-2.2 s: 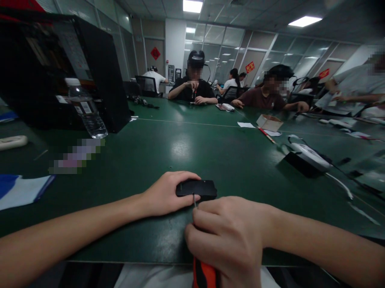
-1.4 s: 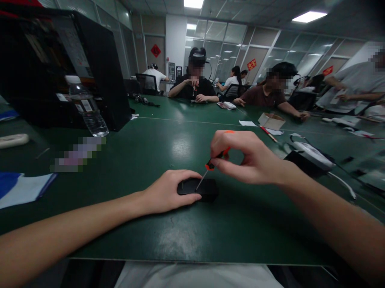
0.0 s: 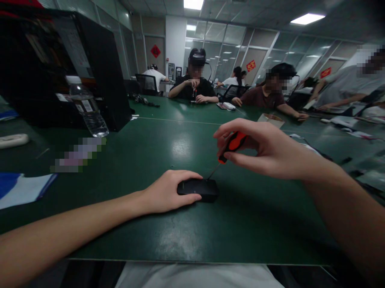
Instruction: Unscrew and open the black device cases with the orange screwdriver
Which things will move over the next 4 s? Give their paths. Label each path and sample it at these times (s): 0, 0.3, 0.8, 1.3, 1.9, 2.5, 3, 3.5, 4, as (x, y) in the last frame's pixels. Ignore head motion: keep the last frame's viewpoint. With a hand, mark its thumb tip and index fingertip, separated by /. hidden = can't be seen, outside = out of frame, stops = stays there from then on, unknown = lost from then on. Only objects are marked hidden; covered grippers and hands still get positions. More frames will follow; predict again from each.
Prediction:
orange and black screwdriver: (224, 156) (223, 157) (229, 160) (226, 163) (228, 165) (238, 174) (233, 175) (213, 179) (219, 171)
black device case with circuit board: (200, 194) (200, 194) (200, 194) (193, 193) (195, 193) (187, 186) stops
black case lid: (198, 187) (198, 187) (198, 187) (192, 185) (195, 186) (187, 177) stops
left hand: (201, 199)/(203, 180) (201, 199)/(204, 180) (201, 199)/(204, 180) (193, 194)/(201, 181) (204, 199)/(202, 182) (193, 181)/(193, 176) (193, 182)/(193, 176) (194, 190)/(193, 175) (194, 189)/(193, 176)
right hand: (226, 160)/(213, 142) (223, 157)/(216, 148) (233, 159)/(222, 157) (229, 164)/(223, 164) (235, 167)/(222, 168) (243, 181)/(244, 186) (234, 180)/(241, 187) (214, 184)/(218, 190) (219, 176)/(224, 182)

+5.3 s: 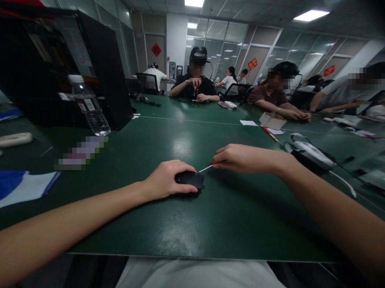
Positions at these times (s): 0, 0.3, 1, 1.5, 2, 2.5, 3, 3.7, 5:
orange and black screwdriver: (214, 165) (214, 164) (212, 167) (204, 167) (207, 167) (199, 168) (198, 168) (219, 168) (216, 185)
left hand: (197, 192)/(197, 175) (197, 192)/(196, 175) (197, 192)/(196, 174) (178, 186)/(185, 171) (177, 185)/(184, 172) (180, 186)/(186, 171) (183, 185)/(186, 169) (188, 188)/(190, 170) (190, 173)/(193, 172)
right hand: (215, 168)/(218, 172) (214, 167)/(219, 172) (213, 169)/(216, 173) (207, 170)/(210, 174) (209, 170)/(212, 174) (205, 172)/(201, 174) (207, 171)/(195, 172) (217, 172)/(215, 173) (209, 177)/(203, 174)

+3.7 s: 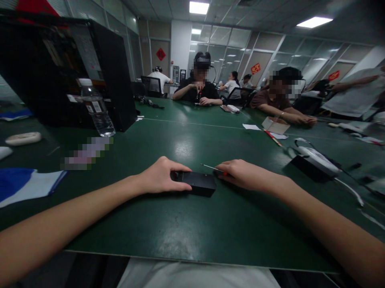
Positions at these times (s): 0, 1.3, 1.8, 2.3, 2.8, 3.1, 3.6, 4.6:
orange and black screwdriver: (221, 171) (218, 186) stops
black case lid: (196, 178) (197, 175) (198, 170) stops
left hand: (191, 190)/(192, 173) (192, 175)/(195, 175) (190, 167)/(190, 174) (189, 165)/(182, 179) (190, 163)/(184, 180) (190, 163)/(188, 179) (198, 193)/(200, 162) (198, 192)/(199, 171)
right hand: (219, 175)/(217, 176) (212, 180)/(205, 177) (213, 173)/(206, 171) (211, 174)/(204, 171) (210, 174)/(202, 171) stops

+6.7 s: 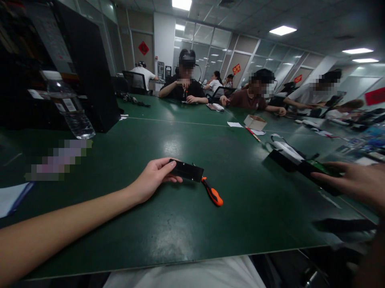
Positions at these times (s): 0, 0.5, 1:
black case lid: (186, 170) (187, 171) (188, 178)
left hand: (180, 163)/(182, 166) (181, 164)/(184, 167) (187, 179)/(186, 177)

